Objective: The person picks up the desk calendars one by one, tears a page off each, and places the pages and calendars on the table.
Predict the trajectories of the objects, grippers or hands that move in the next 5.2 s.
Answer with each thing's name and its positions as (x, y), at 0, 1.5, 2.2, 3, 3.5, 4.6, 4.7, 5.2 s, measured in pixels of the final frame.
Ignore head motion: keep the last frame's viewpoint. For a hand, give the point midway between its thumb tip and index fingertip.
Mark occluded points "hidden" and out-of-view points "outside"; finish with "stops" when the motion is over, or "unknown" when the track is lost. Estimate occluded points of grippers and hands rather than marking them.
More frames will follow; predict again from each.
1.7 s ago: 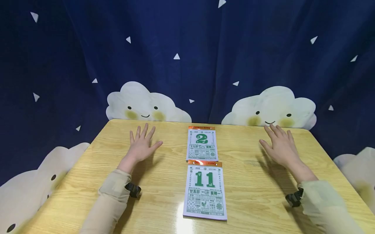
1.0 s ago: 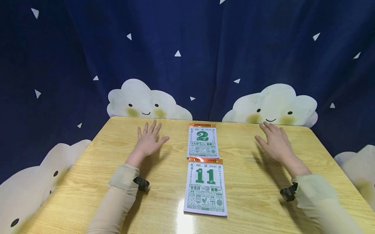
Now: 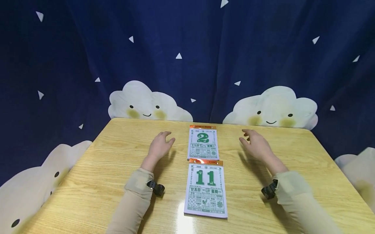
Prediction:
tear-off calendar with orange binding (days 2/3): (203, 142) (203, 142) (203, 141) (205, 134) (206, 134) (209, 139) stops
calendar page with green number 2: (203, 144) (203, 144) (203, 142) (205, 136) (206, 136) (209, 141) stops
left hand: (174, 135) (190, 143) (190, 144) (194, 134) (193, 134) stops
right hand: (243, 133) (219, 145) (219, 145) (221, 141) (222, 138) (226, 138) (226, 138) (221, 140)

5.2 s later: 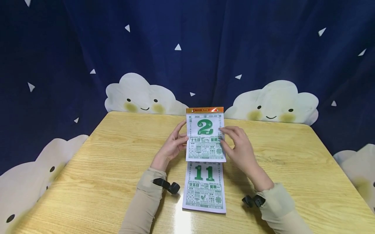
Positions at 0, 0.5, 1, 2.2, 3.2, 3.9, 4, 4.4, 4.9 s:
tear-off calendar with orange binding (days 2/3): (206, 135) (205, 133) (205, 135) (206, 137) (204, 135) (196, 131) (195, 131) (187, 131) (181, 131)
calendar page with green number 2: (206, 136) (205, 135) (205, 135) (219, 118) (231, 111) (249, 104) (250, 105) (251, 109) (251, 114)
left hand: (189, 128) (189, 128) (189, 129) (190, 129) (187, 128) (180, 127) (179, 127) (172, 126) (167, 126)
right hand: (221, 136) (208, 159) (209, 157) (239, 113) (255, 107) (272, 106) (275, 106) (275, 109) (274, 113)

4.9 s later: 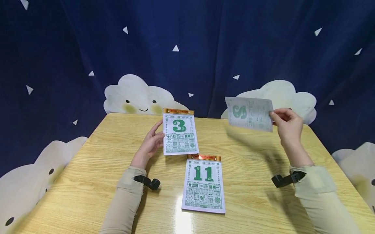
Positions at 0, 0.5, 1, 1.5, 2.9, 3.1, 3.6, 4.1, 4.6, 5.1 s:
calendar page with green number 2: (250, 114) (245, 120) (246, 122) (234, 128) (228, 136) (228, 137) (229, 138) stops
left hand: (166, 127) (165, 125) (168, 124) (171, 125) (170, 135) (170, 135) (169, 134) (174, 141) (180, 150) (188, 160)
right hand: (272, 112) (265, 116) (259, 117) (245, 129) (231, 151) (231, 153) (229, 151) (226, 154) (225, 161) (222, 168)

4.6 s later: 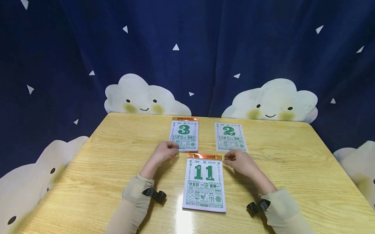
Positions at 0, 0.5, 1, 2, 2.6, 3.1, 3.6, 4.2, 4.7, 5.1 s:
tear-off calendar with orange binding (days 11/12): (204, 182) (204, 182) (204, 178) (205, 159) (207, 150) stops
calendar page with green number 11: (204, 184) (204, 184) (204, 180) (205, 162) (207, 153) (205, 154) (205, 152) (204, 151) (204, 150) (205, 148)
left hand: (180, 149) (188, 159) (191, 157) (189, 146) (188, 140) stops
right hand: (225, 160) (222, 167) (223, 165) (225, 150) (228, 144) (226, 143) (206, 173) (206, 176) (208, 173) (211, 166)

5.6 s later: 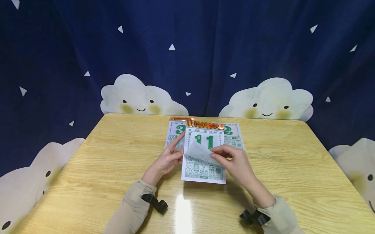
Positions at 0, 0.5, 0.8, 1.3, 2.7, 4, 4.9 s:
tear-off calendar with orange binding (days 11/12): (204, 151) (205, 153) (204, 154) (202, 153) (192, 150) (176, 164) (176, 177)
calendar page with green number 11: (204, 146) (212, 142) (217, 137) (220, 135) (242, 121) (253, 141) (237, 164)
left hand: (186, 142) (186, 142) (186, 142) (185, 141) (175, 140) (162, 152) (162, 165)
right hand: (213, 154) (226, 140) (235, 133) (239, 130) (267, 125) (269, 139) (246, 175)

